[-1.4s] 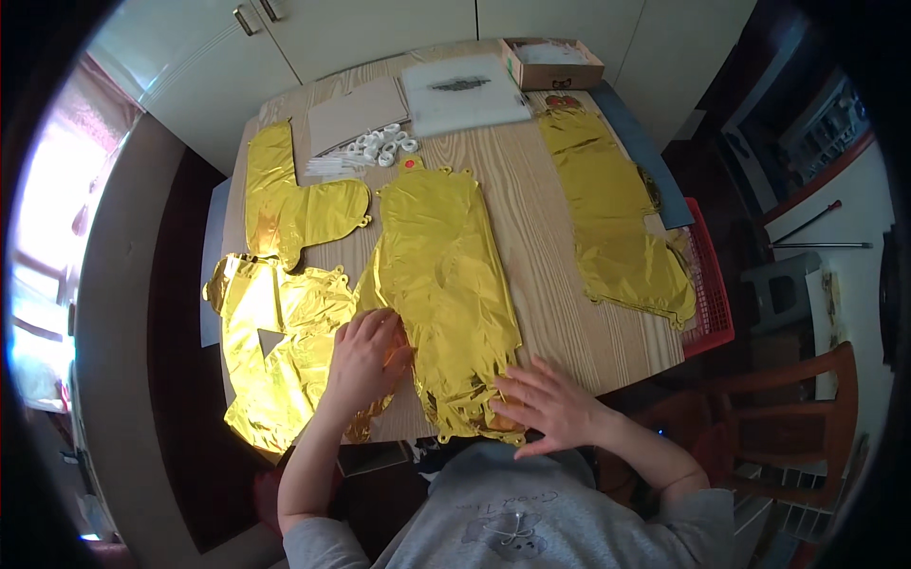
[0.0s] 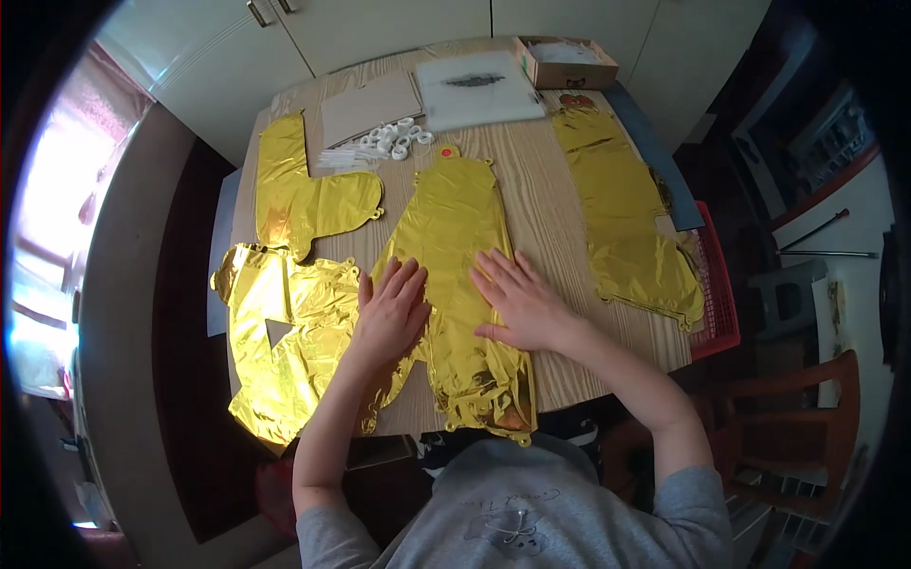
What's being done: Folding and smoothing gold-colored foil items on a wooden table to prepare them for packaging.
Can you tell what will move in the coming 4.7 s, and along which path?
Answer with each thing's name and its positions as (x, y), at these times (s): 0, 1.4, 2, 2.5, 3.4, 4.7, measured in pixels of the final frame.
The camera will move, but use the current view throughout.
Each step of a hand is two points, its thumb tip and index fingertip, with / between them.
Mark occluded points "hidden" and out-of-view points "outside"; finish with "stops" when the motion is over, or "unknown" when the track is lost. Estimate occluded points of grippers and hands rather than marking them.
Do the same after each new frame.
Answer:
left hand: (424, 306)/(419, 270) (371, 370)/(347, 370) (497, 351)/(482, 342) (446, 300)/(434, 269) (442, 278)/(425, 223) (441, 295)/(422, 211)
right hand: (477, 328)/(477, 266) (494, 364)/(478, 325) (485, 311)/(488, 290) (493, 303)/(486, 292) (501, 309)/(492, 303) (440, 363)/(427, 338)

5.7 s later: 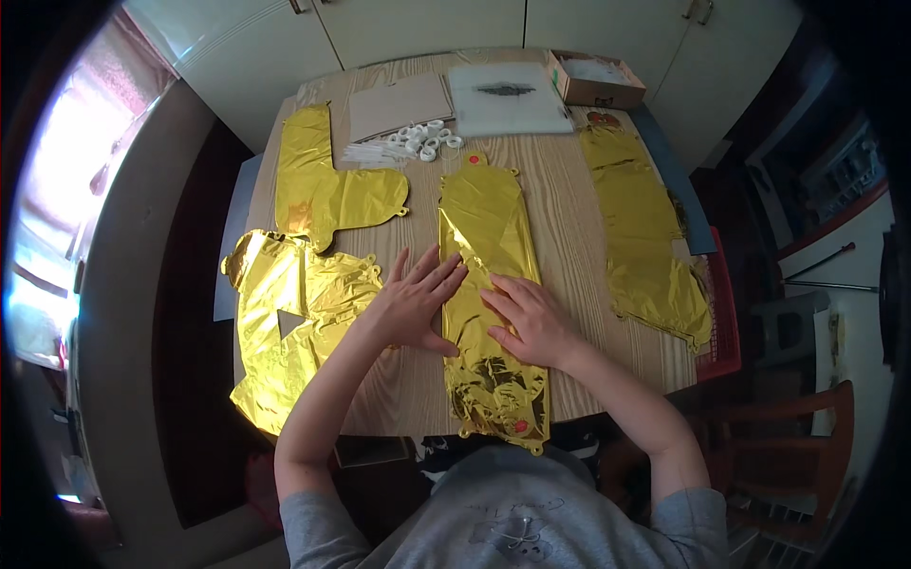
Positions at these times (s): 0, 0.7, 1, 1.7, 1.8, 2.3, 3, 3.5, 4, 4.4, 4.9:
left hand: (453, 353)/(461, 264) (450, 335)/(454, 254) (451, 297)/(444, 225) (448, 291)/(439, 220) (447, 290)/(440, 220) (443, 297)/(437, 212) (443, 302)/(439, 212) (444, 299)/(439, 212) (452, 311)/(446, 249) (459, 275)/(438, 209) (464, 278)/(432, 215)
right hand: (493, 330)/(486, 292) (490, 338)/(484, 298) (489, 339)/(483, 302) (489, 342)/(484, 308) (489, 341)/(484, 308) (490, 341)/(483, 308) (465, 361)/(447, 332) (473, 378)/(446, 364) (472, 381)/(445, 369) (473, 384)/(446, 369) (495, 408)/(468, 393)

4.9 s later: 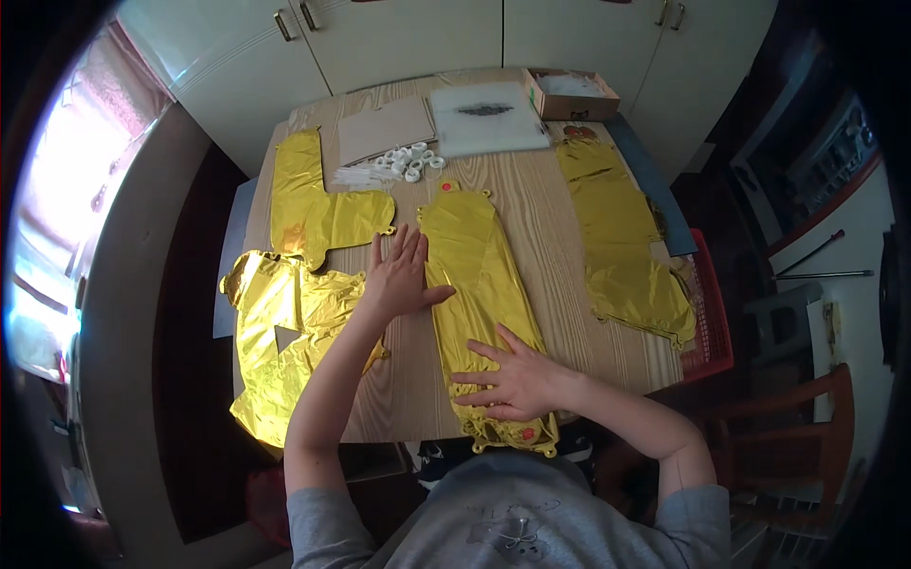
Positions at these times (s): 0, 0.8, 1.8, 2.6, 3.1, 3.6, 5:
left hand: (450, 291)/(418, 233) (450, 311)/(429, 256) unknown
right hand: (484, 413)/(458, 400) (557, 439)/(543, 448) (561, 436)/(552, 446) (595, 428)/(600, 431) (510, 328)/(498, 292) (504, 287)/(501, 244) (495, 244)/(499, 215)

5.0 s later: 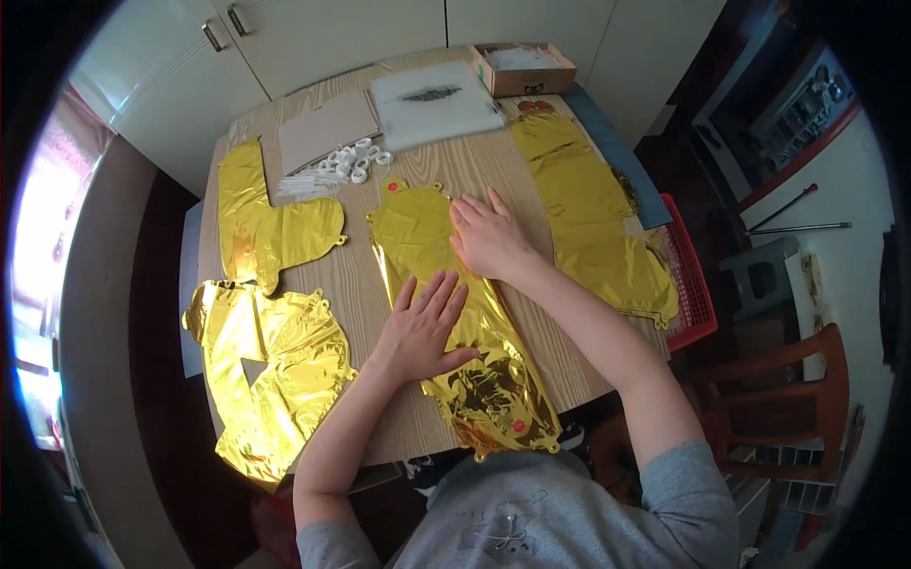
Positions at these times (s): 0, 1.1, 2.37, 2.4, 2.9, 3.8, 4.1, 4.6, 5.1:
right hand: (455, 238)/(456, 206) (473, 270)/(463, 247) (505, 343)/(484, 286) (507, 345)/(485, 287) (527, 357)/(506, 323) (535, 369)/(515, 343) (535, 368)/(515, 343) (544, 363)/(531, 328) (552, 364)/(541, 327)

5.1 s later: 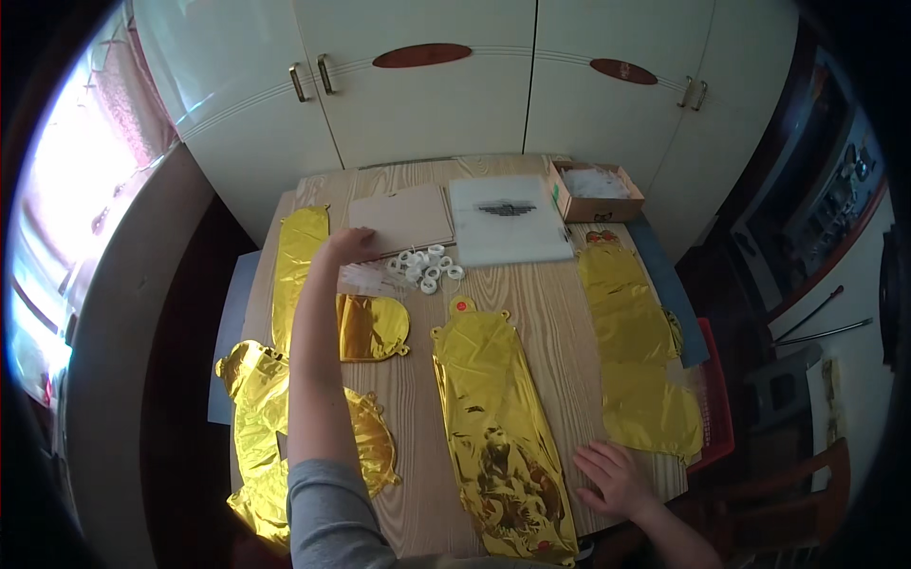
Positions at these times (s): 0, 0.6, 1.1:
brown cardboard sheet: (400, 219) (401, 214) (410, 235)
left hand: (376, 258)/(372, 231) (364, 251)/(366, 243) (351, 243)/(349, 233)

